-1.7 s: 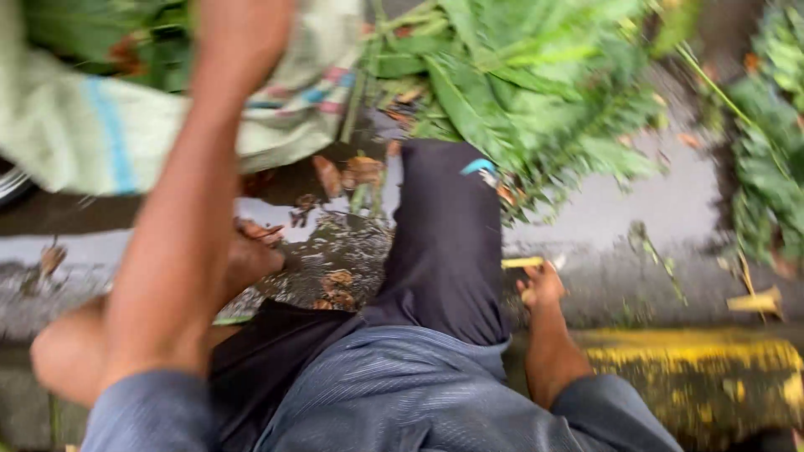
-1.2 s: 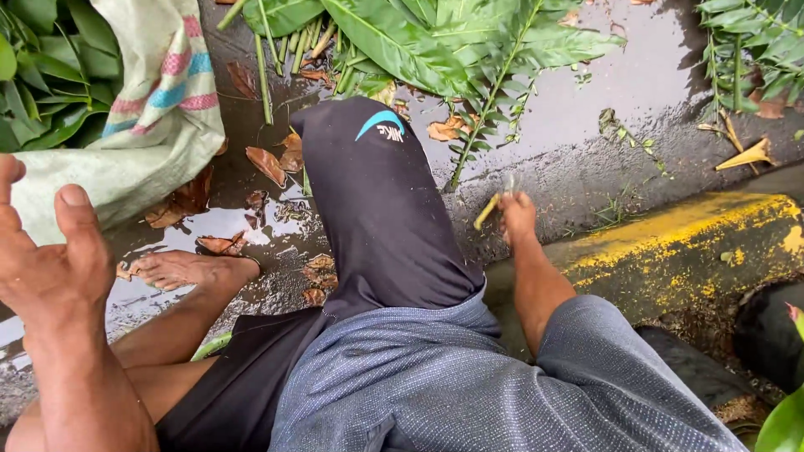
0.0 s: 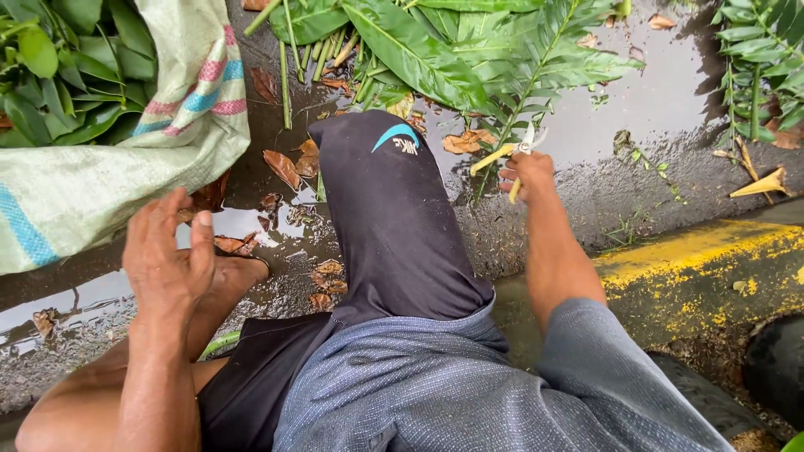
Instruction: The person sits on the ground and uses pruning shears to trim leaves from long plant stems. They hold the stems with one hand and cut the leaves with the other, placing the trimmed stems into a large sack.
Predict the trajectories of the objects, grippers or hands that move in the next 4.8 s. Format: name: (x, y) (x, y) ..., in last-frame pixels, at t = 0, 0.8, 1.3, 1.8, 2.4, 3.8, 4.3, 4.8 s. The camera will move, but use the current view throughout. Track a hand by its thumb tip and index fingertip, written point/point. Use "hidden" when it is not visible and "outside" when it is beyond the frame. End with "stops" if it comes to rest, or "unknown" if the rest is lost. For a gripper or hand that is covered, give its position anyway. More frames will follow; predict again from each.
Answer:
yellow-handled pruning shears: (521, 149) (507, 73) (412, 152) (440, 313) (355, 341) (46, 112) (60, 112) (56, 107)
long green frond with paired leaflets: (538, 70) outside outside (32, 198) outside outside outside outside
left hand: (204, 216)/(182, 189) (477, 112)/(450, 88) (410, 23)/outside unknown
right hand: (513, 155)/(514, 157) (509, 90)/(484, 85) (418, 172)/(389, 161) (447, 338)/(432, 331) (363, 385)/(331, 343) (48, 141)/(25, 131) (61, 146)/(39, 123) (33, 127)/(56, 144)

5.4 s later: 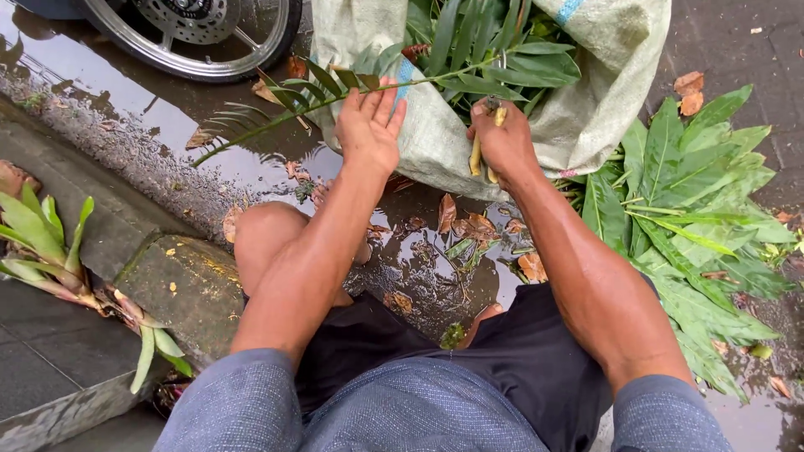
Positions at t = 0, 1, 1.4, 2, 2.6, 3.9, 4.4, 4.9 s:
yellow-handled pruning shears: (491, 105) (485, 124) (489, 116) (494, 124) (496, 119) (476, 130) (483, 114) (474, 103)
long green frond with paired leaflets: (345, 95) (334, 91) (340, 88) (323, 86) (326, 86) (316, 81) (321, 86) (320, 87)
left hand: (355, 93)/(369, 89) (357, 79)/(360, 86) (351, 83)/(357, 89) (344, 78)/(344, 88) (355, 77)/(355, 86) (339, 67)/(342, 73) (352, 74)/(353, 81) (352, 68)/(359, 73)
right hand: (475, 113)/(469, 117) (471, 128)/(489, 109) (481, 134)/(471, 110) (489, 143)/(471, 117) (490, 139)/(471, 119) (465, 146)/(472, 138) (468, 129)/(477, 143) (456, 109)/(456, 124)

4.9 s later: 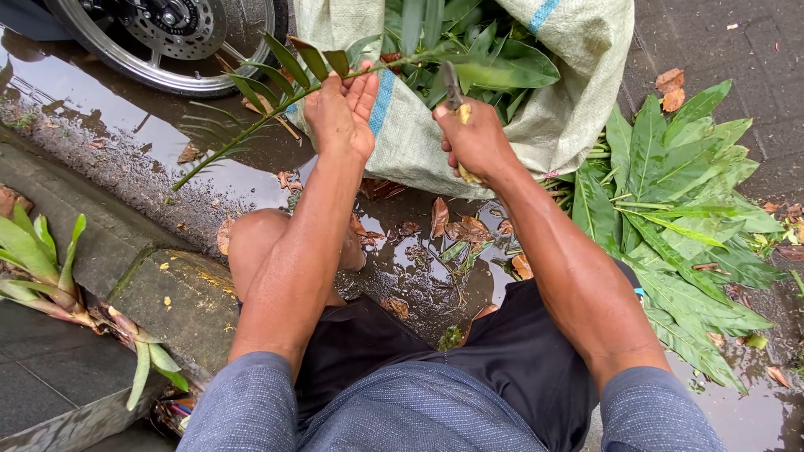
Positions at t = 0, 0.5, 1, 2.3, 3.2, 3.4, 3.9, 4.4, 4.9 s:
yellow-handled pruning shears: (456, 103) (469, 111) (440, 115) (441, 102) (439, 121) (427, 116) (436, 104) (454, 111) (486, 138)
long green frond with paired leaflets: (305, 93) (282, 100) (277, 110) (300, 115) (266, 111) (264, 111) (261, 110) (227, 4) (364, 68)
left hand: (336, 74)/(343, 79) (317, 67)/(329, 72) (338, 73)/(340, 84) (358, 80)/(361, 89) (364, 68)/(358, 79) (368, 68)/(363, 79) (382, 71)/(374, 82) (400, 5)/(384, 14) (448, 67)/(426, 67)
right hand: (440, 110)/(440, 125) (453, 141)/(446, 129) (433, 141)/(424, 130) (420, 120)/(425, 106) (426, 148)/(421, 141) (430, 149)/(415, 136) (419, 128)/(420, 122) (436, 127)/(431, 138) (464, 152)/(459, 155)

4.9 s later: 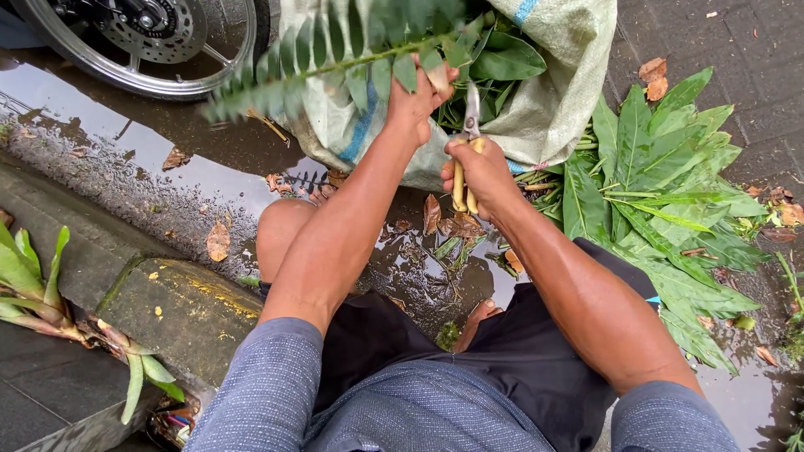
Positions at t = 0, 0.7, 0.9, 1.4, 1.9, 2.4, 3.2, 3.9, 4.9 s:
yellow-handled pruning shears: (470, 132) (471, 109) (492, 109) (500, 127) (522, 143) (485, 147) (575, 135) (493, 128) (450, 97)
long green frond with paired leaflets: (345, 65) (252, 81) (252, 81) (252, 81) (242, 9) (216, 12) (277, 84) (261, 113) (268, 120)
left hand: (430, 61)/(408, 63) (250, 77)/(219, 58) (251, 124)/(222, 125) (289, 194)/(265, 190) (280, 149)/(264, 147) (226, 168)/(225, 170) (195, 85)/(170, 88) (161, 130)/(122, 136) (224, 115)/(192, 108)
right hand: (449, 147)/(445, 150) (450, 123)/(447, 113) (468, 127)/(462, 119) (475, 140)/(474, 132) (498, 155)/(498, 149) (469, 149)/(470, 147) (556, 144)/(564, 136) (485, 150)/(481, 144) (437, 111)/(435, 112)

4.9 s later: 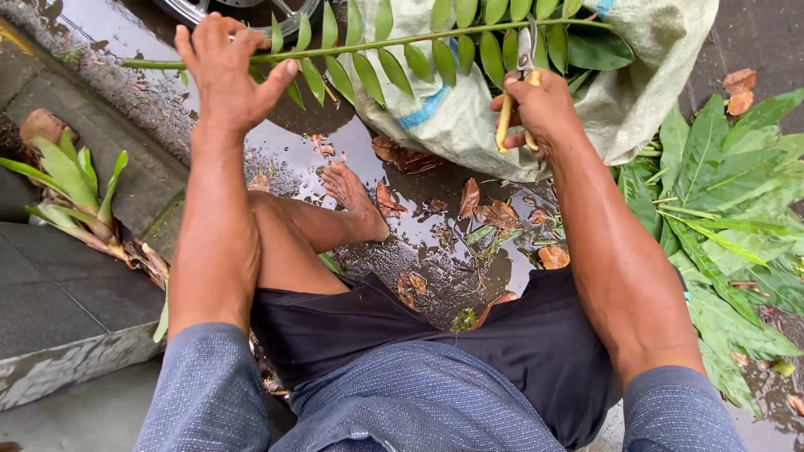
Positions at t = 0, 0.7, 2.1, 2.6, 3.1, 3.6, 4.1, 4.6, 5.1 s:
yellow-handled pruning shears: (525, 69) (527, 82) (539, 87) (535, 109) (540, 94) (534, 91) (550, 82) (521, 102) (519, 87)
long green frond with paired leaflets: (364, 48) (352, 54) (298, 62) (294, 67) (289, 71) (286, 69) (280, 82) (288, 81) (294, 74)
left hand: (292, 58)/(262, 47) (440, 57)/(428, 43) (404, 55)/(392, 65) (406, 58)/(394, 61) (403, 69)/(389, 71) (383, 76)/(394, 83) (390, 76)/(392, 88) (400, 71)/(393, 77) (391, 77)/(402, 77)
right hand: (509, 82)/(505, 84) (513, 96)/(510, 91) (530, 108)/(520, 99) (519, 139)/(504, 131) (524, 126)/(518, 118) (517, 124)/(514, 111) (528, 105)/(527, 103) (519, 130)/(505, 115) (504, 117)/(506, 107)

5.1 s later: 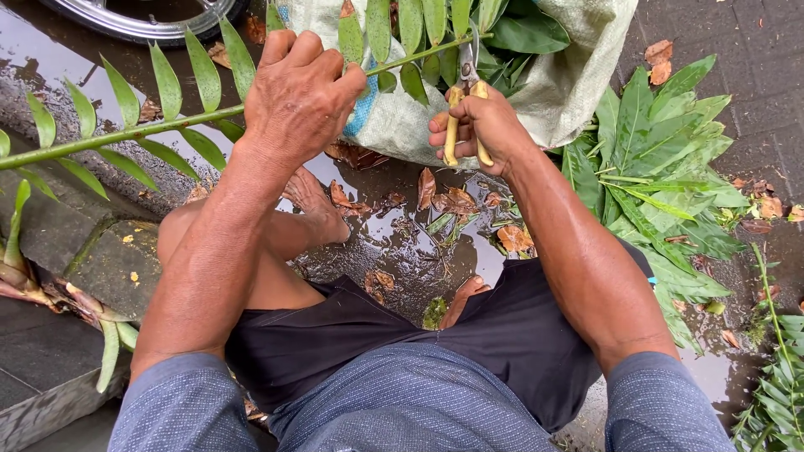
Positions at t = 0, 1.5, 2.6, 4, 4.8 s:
yellow-handled pruning shears: (467, 80) (446, 92) (441, 90) (431, 99) (425, 100)
long green frond with paired leaflets: (214, 116) (209, 132) (200, 145) (204, 149) (202, 154)
left hand: (332, 80)/(345, 80) (339, 68)/(338, 82) (348, 67)/(340, 77) (348, 57)/(350, 66) (356, 74)/(368, 68)
right hand: (456, 112)/(456, 102) (446, 129)/(438, 117) (438, 122)/(428, 108) (429, 133)/(421, 125) (425, 131)/(420, 128)

